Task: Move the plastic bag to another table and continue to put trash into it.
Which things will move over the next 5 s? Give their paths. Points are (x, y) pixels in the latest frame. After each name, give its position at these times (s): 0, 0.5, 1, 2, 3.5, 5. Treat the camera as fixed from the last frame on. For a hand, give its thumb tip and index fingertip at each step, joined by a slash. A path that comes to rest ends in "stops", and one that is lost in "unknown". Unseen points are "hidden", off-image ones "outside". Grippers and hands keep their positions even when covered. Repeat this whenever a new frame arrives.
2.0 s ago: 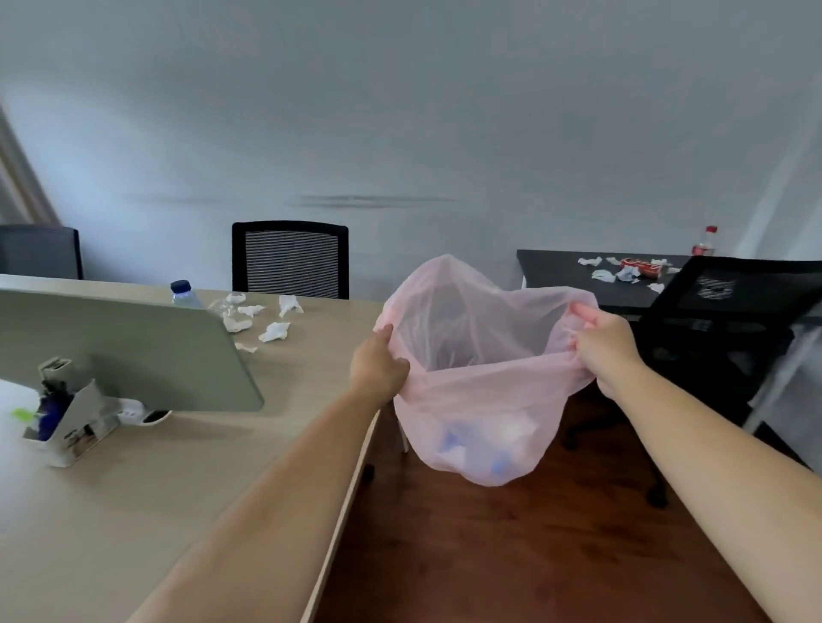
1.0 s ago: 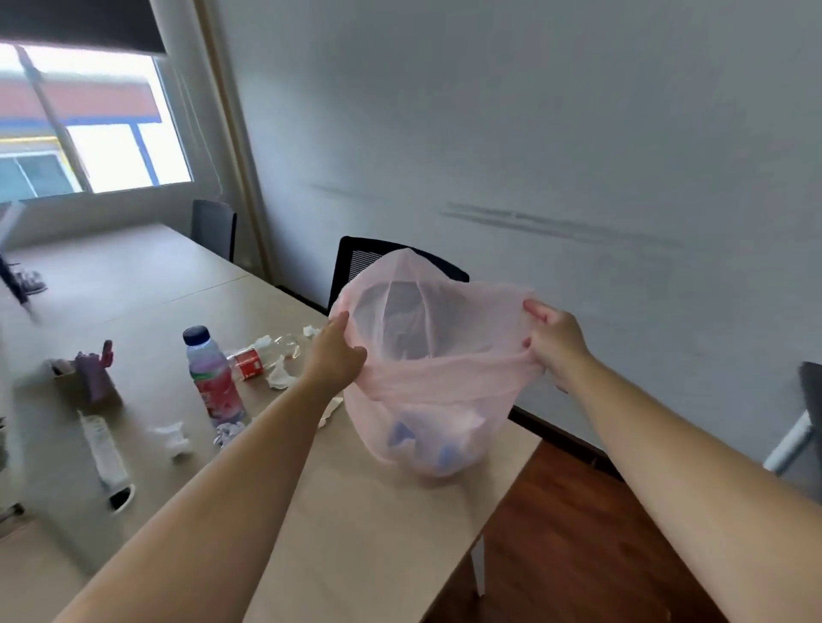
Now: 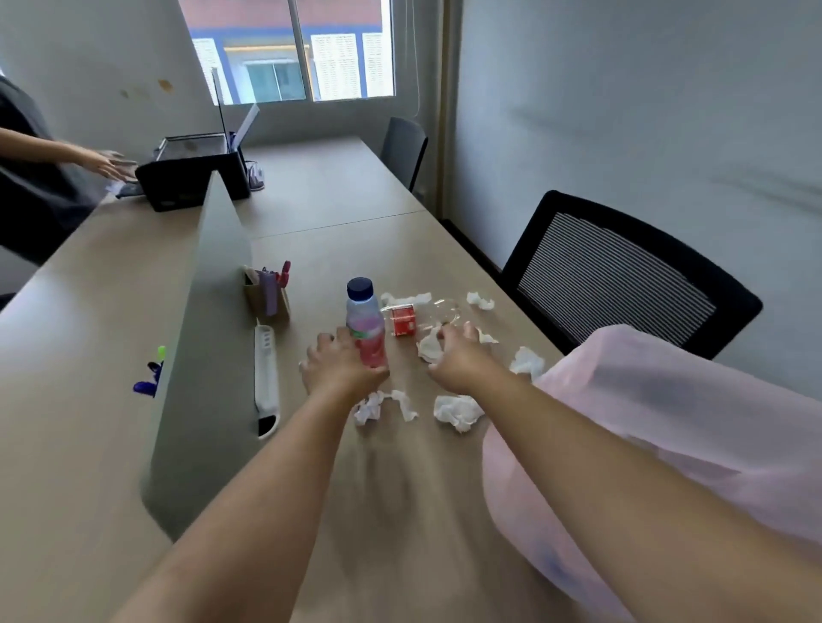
pink plastic bag: (655, 462) (655, 462) (655, 462) (655, 462) (655, 462) (584, 466)
small crumpled white tissue: (326, 384) (333, 382) (333, 410) hidden hidden hidden
crumpled printed paper ball: (369, 409) (363, 392) (355, 405) hidden hidden hidden
thin white tissue scrap: (403, 405) (403, 405) (382, 417) hidden hidden hidden
white tissue wad: (457, 411) (430, 403) (419, 391) hidden hidden hidden
twisted white tissue: (430, 344) (430, 344) (430, 344) (430, 344) (432, 361) hidden
left hand: (388, 363)/(345, 329) (382, 403)/(346, 383) (362, 413)/(348, 412) (641, 509)/(602, 430) (424, 372)/(435, 378) (507, 450)/(504, 408)
right hand: (433, 364)/(443, 326) (439, 402)/(445, 388) (398, 406)/(395, 406) (701, 494)/(674, 470) (482, 358)/(491, 358) (711, 416)/(683, 409)

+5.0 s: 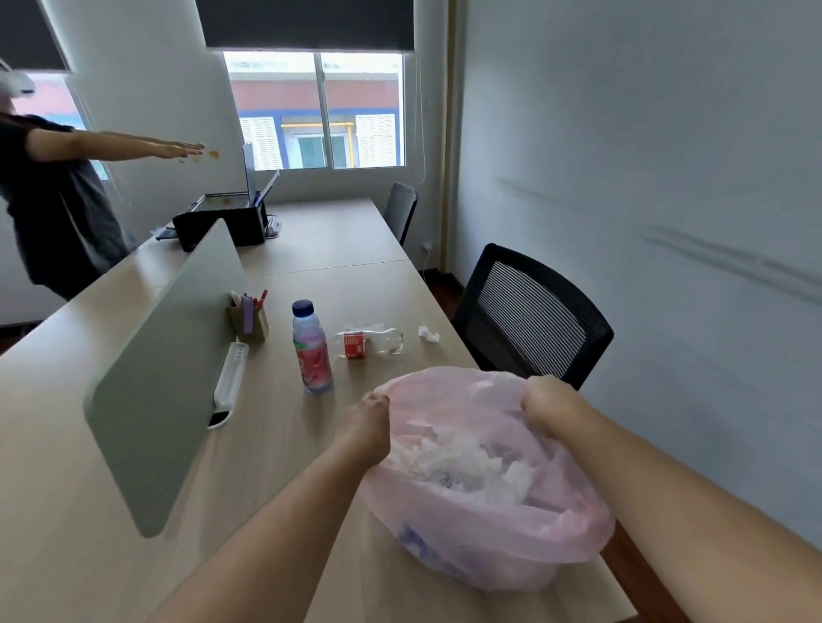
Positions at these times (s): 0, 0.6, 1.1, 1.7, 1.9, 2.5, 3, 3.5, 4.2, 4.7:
pink plastic bag: (482, 475) (427, 408) (416, 439) (416, 439) (416, 439) (416, 439) (416, 439) (416, 439) (403, 443) (400, 422)
blue-capped bottle with pink label: (311, 347) (311, 347) (311, 347) (308, 336) (304, 335) (314, 271) (415, 399) (418, 430) stops
clear cola bottle with red label: (366, 343) (366, 343) (366, 343) (357, 341) (363, 353) (413, 273) (451, 371) (413, 399) stops
left hand: (373, 429)/(385, 401) (333, 391)/(347, 353) (339, 337)/(325, 317) (326, 340)/(304, 317) (323, 338)/(302, 318) (319, 261)/(303, 247) (421, 426)/(414, 380) (416, 460)/(412, 391) (429, 426)/(425, 394) (324, 399)/(324, 381)
right hand: (541, 414)/(529, 412) (490, 333)/(478, 327) (408, 304)/(413, 303) (359, 352)/(363, 328) (371, 365)/(371, 338) (412, 284)/(424, 282) (445, 388)/(456, 364) (434, 376)/(437, 347) (441, 335)/(443, 345) (487, 307)/(478, 309)

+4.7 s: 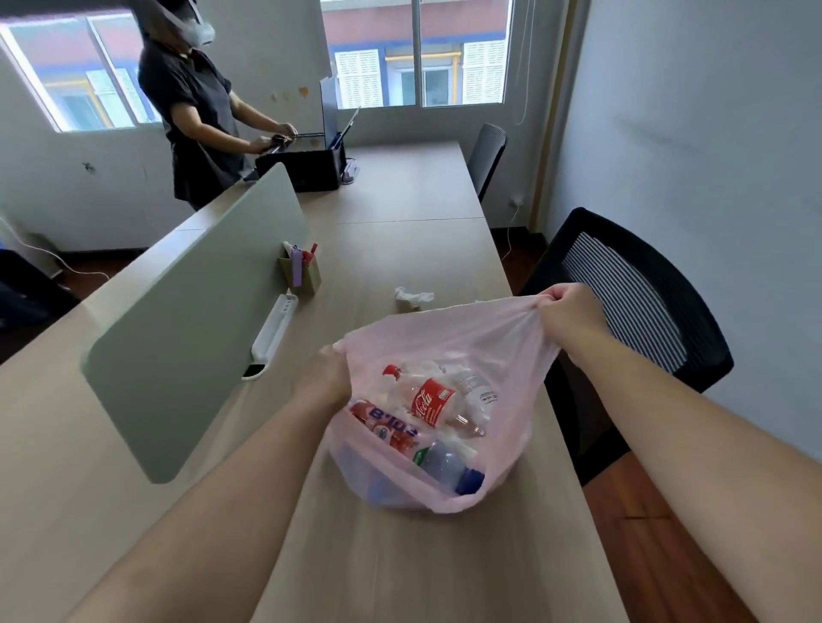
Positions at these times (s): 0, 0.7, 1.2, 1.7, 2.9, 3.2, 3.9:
pink plastic bag: (434, 405) (443, 443) (443, 443) (443, 443) (428, 429) (412, 356) (386, 344)
long twisted white tissue: (414, 297) (414, 297) (413, 299) (418, 268) hidden hidden hidden
small crumpled white tissue: (481, 309) (481, 309) (481, 307) (482, 279) hidden hidden hidden
left hand: (334, 380)/(341, 358) (371, 274)/(375, 259) (410, 312)/(421, 306) (405, 270)/(406, 270) (339, 388)/(334, 342) (307, 305)/(312, 273) (380, 242)/(368, 229)
right hand: (545, 299)/(533, 300) (474, 268)/(481, 273) (486, 324)/(473, 313) (489, 270)/(480, 277) (506, 371)/(496, 348) (494, 277)/(472, 255) (542, 231)/(538, 227)

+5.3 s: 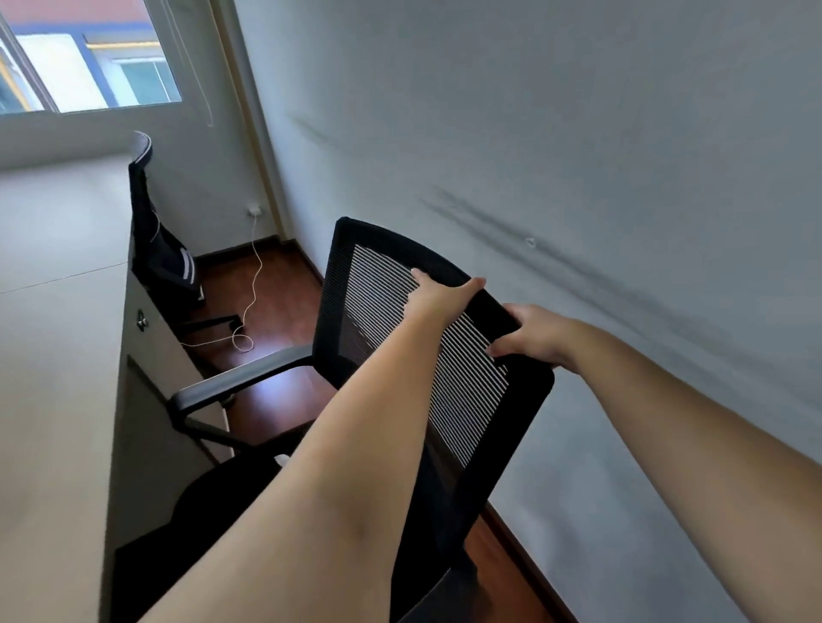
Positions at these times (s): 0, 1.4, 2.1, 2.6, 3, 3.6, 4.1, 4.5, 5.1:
black mesh office chair: (424, 360) (268, 482) (268, 482) (268, 482) (268, 482) (268, 482) (467, 360) (455, 343) (351, 378)
crumpled white tissue bunch: hidden hidden (222, 451) outside outside hidden hidden hidden hidden
long white tissue: hidden hidden (269, 362) outside outside hidden hidden hidden hidden
left hand: (485, 277)/(408, 268) (354, 535)/(361, 502) (220, 458)/(221, 452) outside outside outside (400, 296)/(386, 291) (515, 269)/(444, 258) (403, 300)/(339, 282)
right hand: (486, 352)/(481, 328) (351, 467)/(333, 461) (284, 375)/(282, 377) outside outside outside (481, 257)/(471, 254) (509, 326)/(501, 301) (394, 358)/(390, 336)

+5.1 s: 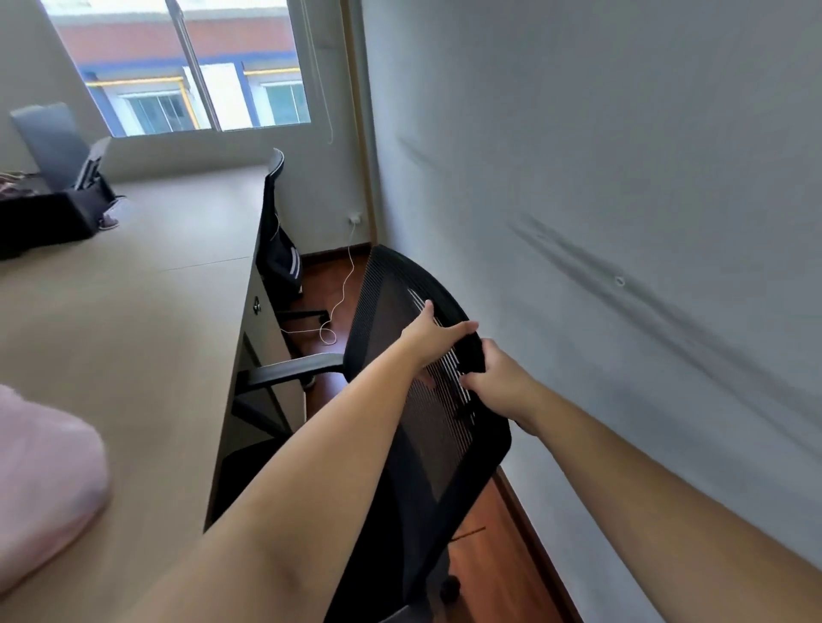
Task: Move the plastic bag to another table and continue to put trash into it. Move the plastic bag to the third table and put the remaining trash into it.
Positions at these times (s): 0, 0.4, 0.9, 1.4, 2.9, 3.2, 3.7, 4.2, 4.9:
pink plastic bag: (45, 486) (45, 486) (45, 486) (45, 486) outside outside hidden hidden hidden
black mesh office chair: (421, 385) (310, 400) (210, 407) (188, 421) outside outside outside hidden hidden
left hand: (479, 322)/(423, 297) (355, 335)/(316, 311) (269, 352)/(253, 327) (259, 376)/(246, 356) outside outside unknown
right hand: (463, 374)/(462, 353) (339, 392)/(345, 365) (237, 423)/(255, 393) (232, 421)/(262, 394) outside outside unknown

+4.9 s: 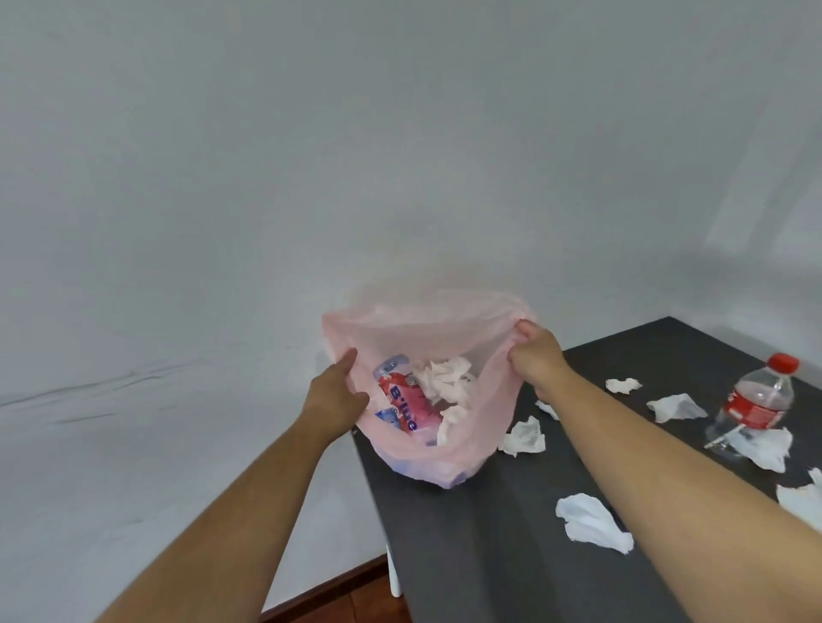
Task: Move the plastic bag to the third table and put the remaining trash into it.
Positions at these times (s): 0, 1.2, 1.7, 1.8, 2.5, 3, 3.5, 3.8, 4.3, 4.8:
pink plastic bag: (434, 388) (439, 407) stops
red Coca-Cola can: hidden (643, 438) (643, 438) (643, 438) (643, 438) (643, 438) (642, 455) (672, 438) (566, 304) (450, 375)
crumpled white tissue: (523, 438) (541, 429) hidden hidden hidden hidden hidden hidden hidden hidden
broad white tissue: (593, 523) (593, 523) (601, 469) (607, 401) (432, 440) (432, 440) (432, 440) (432, 440) (432, 440) hidden
crumpled white paper ball: hidden (617, 510) (649, 427) (641, 375) (449, 416) (449, 416) (449, 416) (449, 416) (449, 416) hidden
white tissue strips: (547, 410) (547, 410) (547, 410) (547, 410) (547, 410) (547, 410) (603, 425) (601, 415) (476, 314) (435, 420)
left hand: (360, 393)/(351, 348) (588, 471)/(543, 433) (587, 467)/(589, 461) (591, 403)/(594, 398) (443, 385)/(436, 352) (627, 377)/(622, 349) (612, 423)/(598, 415) (595, 412)/(595, 414) (483, 321)/(483, 306) (431, 414)/(417, 391)
right hand: (523, 353)/(518, 320) (634, 516)/(614, 478) (665, 431)/(646, 416) (654, 382)/(638, 366) (487, 361)/(473, 343) (654, 405)/(640, 376) (669, 476)/(650, 432) (693, 469)/(683, 424) (584, 347)/(578, 301) (455, 397)/(466, 366)

